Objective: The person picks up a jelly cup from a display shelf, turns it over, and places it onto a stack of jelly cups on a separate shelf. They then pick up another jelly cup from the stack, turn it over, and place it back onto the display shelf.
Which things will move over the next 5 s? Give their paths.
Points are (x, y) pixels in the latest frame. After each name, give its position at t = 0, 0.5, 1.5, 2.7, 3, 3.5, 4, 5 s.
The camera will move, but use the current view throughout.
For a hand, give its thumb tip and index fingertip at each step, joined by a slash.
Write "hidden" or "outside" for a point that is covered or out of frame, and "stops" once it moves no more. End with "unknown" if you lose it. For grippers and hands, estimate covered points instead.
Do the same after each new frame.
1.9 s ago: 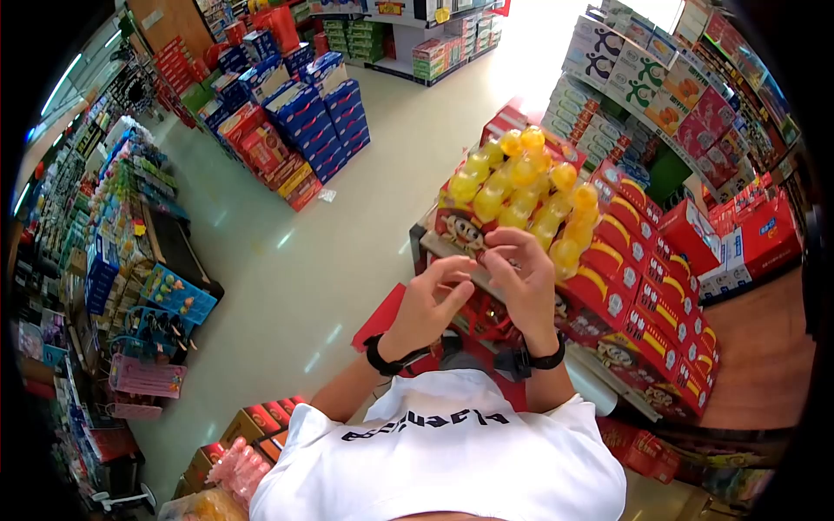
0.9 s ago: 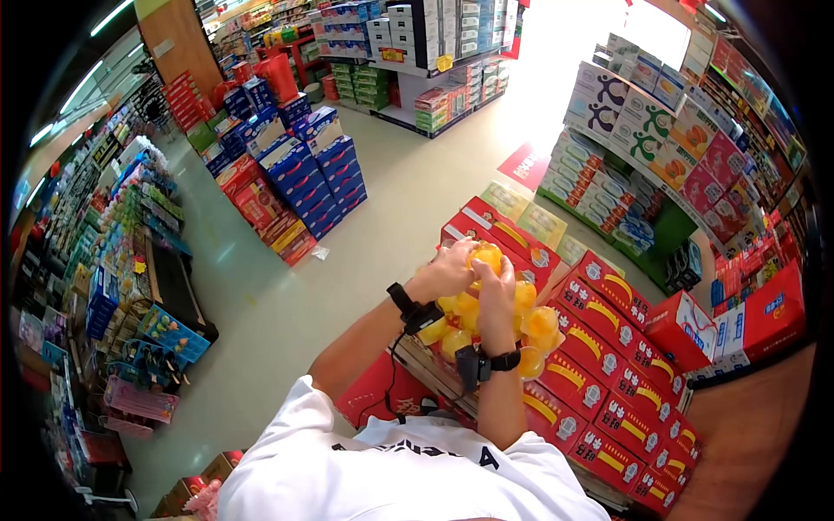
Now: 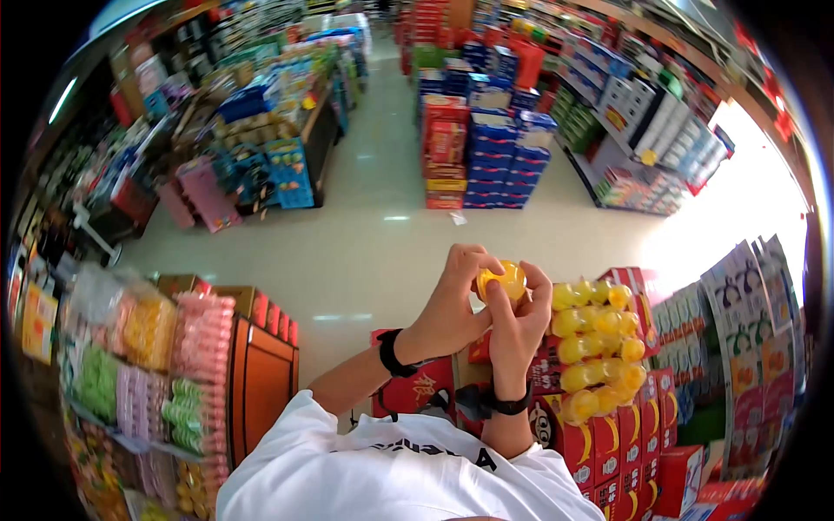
orange jelly cup: (502, 281) (192, 384) (130, 485) (178, 496) (186, 491) (183, 473) (193, 480) (193, 480)
left hand: (496, 299)/(497, 265) (190, 413)/(164, 380) (131, 486)/(121, 483) (176, 502)/(162, 496) (184, 498)/(177, 489) (184, 484)/(182, 476) (174, 486)/(171, 476) (276, 462)/(280, 454)
right hand: (498, 278)/(522, 262) (167, 409)/(167, 377) (125, 497)/(112, 483) (174, 505)/(163, 491) (179, 500)/(171, 487) (180, 479)/(174, 467) (166, 489)/(163, 481) (345, 467)/(356, 445)

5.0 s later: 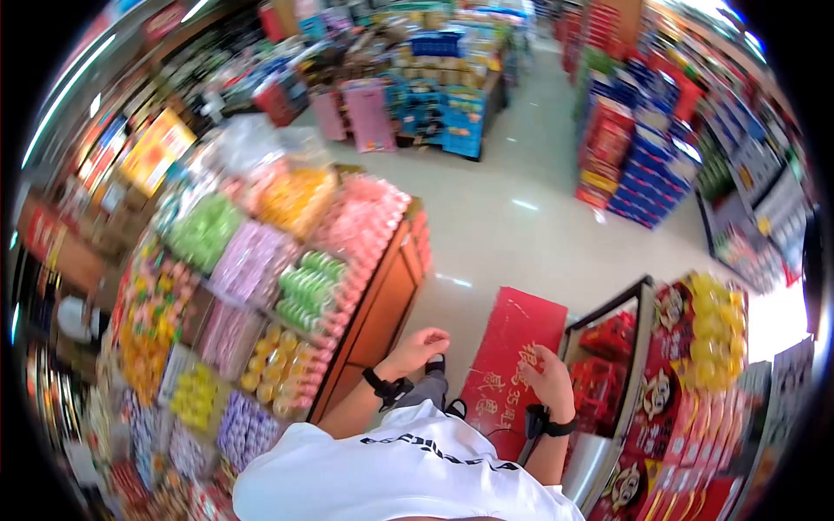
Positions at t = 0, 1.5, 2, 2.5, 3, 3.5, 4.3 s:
yellow-orange jelly cup: hidden (695, 379) (691, 385) (639, 317) (454, 328) (336, 383) (278, 341)
left hand: (446, 343)/(449, 338) (691, 355)/(695, 355) (697, 365)/(696, 361) (653, 314)/(640, 313) (453, 341)/(451, 331) (321, 391)/(322, 383) (258, 347)/(268, 346)
right hand: (524, 362)/(537, 345) (702, 367)/(718, 377) (693, 368)/(707, 380) (639, 315)/(658, 304) (446, 348)/(447, 323) (320, 407)/(301, 388) (265, 347)/(258, 333)

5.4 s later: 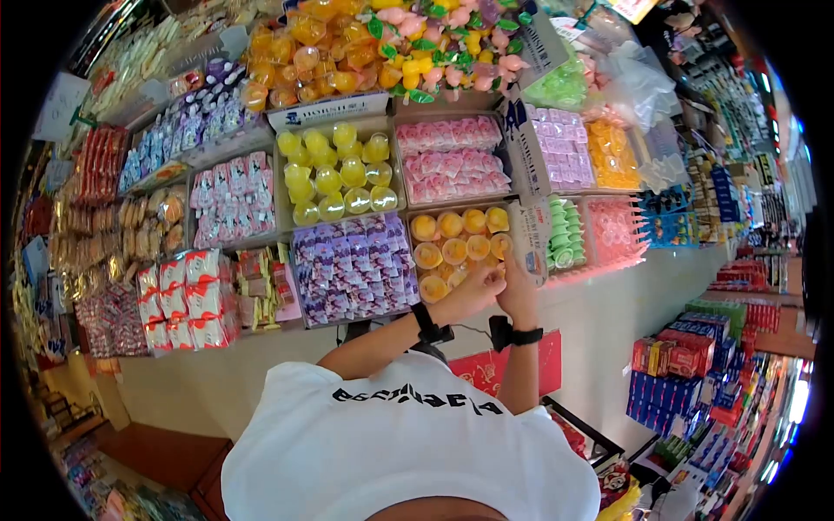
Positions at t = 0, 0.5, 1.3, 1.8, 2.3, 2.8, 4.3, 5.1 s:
left hand: (505, 280)/(506, 279) (467, 343)/(470, 329) (542, 446)/(542, 440) (551, 501)/(546, 497) outside unknown
right hand: (495, 270)/(507, 242) (466, 350)/(492, 324) (550, 453)/(578, 450) (547, 516)/outside outside unknown

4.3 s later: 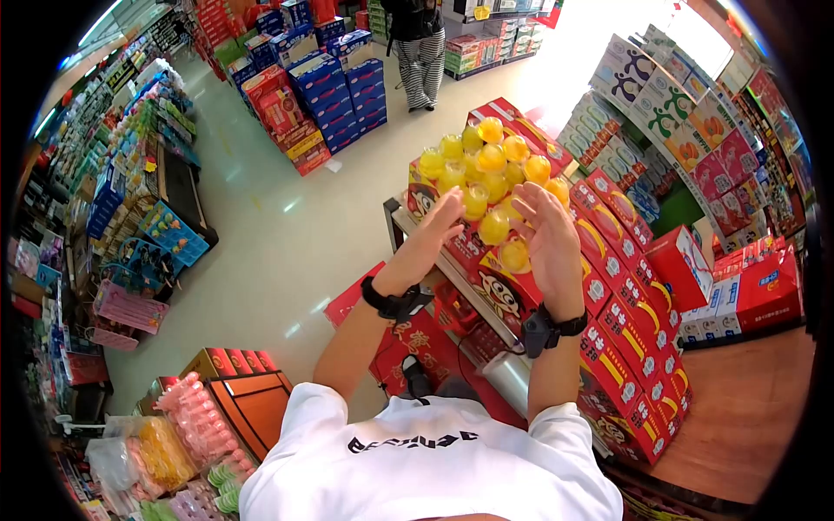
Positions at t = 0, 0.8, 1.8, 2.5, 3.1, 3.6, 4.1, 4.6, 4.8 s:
yellow jelly cup: (491, 158) (499, 143) (391, 171) outside outside outside outside stops
left hand: (446, 192)/(456, 186) (502, 129)/(483, 140) (408, 217)/(389, 174) outside/(238, 517) outside outside outside outside outside
right hand: (547, 192)/(527, 180) (503, 148)/(505, 147) (398, 200)/(411, 160) outside outside outside outside stops

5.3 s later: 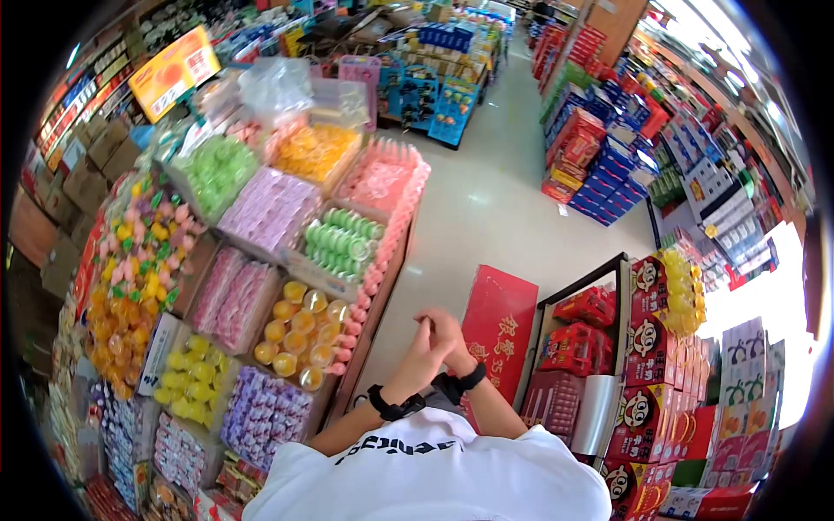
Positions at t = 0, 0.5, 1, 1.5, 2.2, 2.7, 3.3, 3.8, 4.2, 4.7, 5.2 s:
yellow-orange jelly cup: hidden hidden (687, 322) (687, 322) (687, 323) (690, 328) (647, 338) (644, 354) (598, 316) (452, 282) (330, 318)
left hand: (451, 334)/(435, 308) (602, 357)/(598, 325) (635, 370)/(638, 346) (675, 337)/(679, 320) (691, 334)/(692, 314) (691, 342)/(693, 318) (664, 363)/(655, 321) (655, 383)/(656, 338) (616, 350)/(605, 299) (484, 313)/(432, 278) (348, 327)/(308, 327)
right hand: (421, 324)/(419, 312) (586, 326)/(589, 327) (626, 347)/(630, 353) (676, 325)/(681, 323) (683, 320)/(690, 331) (689, 323)/(695, 331) (649, 332)/(655, 337) (647, 348)/(656, 348) (603, 311)/(615, 304) (440, 290)/(446, 266) (316, 333)/(310, 310)

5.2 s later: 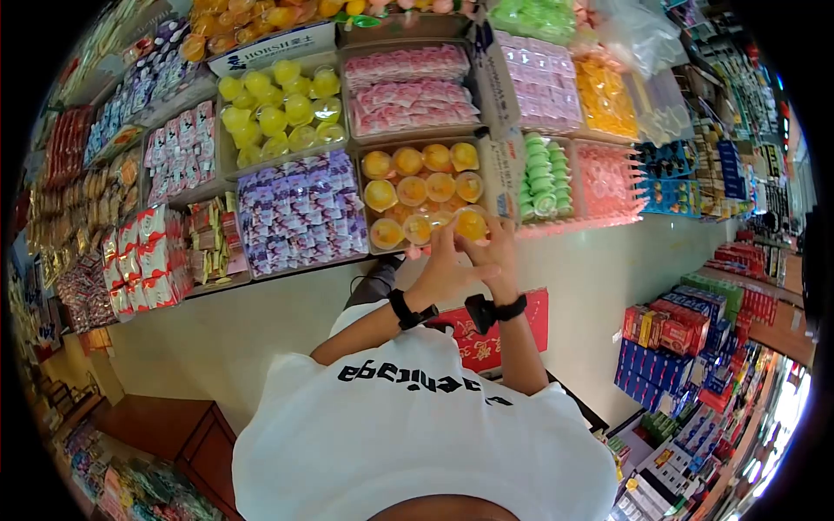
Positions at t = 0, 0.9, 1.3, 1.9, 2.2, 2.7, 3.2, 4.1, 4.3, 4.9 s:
left hand: (492, 271)/(456, 215) (481, 242)/(479, 206) (554, 355)/(564, 318) (587, 448)/(586, 435) (572, 495)/(570, 487) (587, 498)/(589, 493) (596, 510)/(606, 510) (609, 495)/(610, 494) (612, 497)/(613, 496) (620, 502)/(620, 495)
right hand: (460, 234)/(480, 210) (474, 220)/(482, 208) (553, 320)/(561, 307) (558, 463)/(558, 460) (558, 496)/(558, 498) (573, 515)/outside (591, 515)/outside (609, 500)/(608, 505) (611, 500)/(609, 505) (616, 504)/(620, 508)

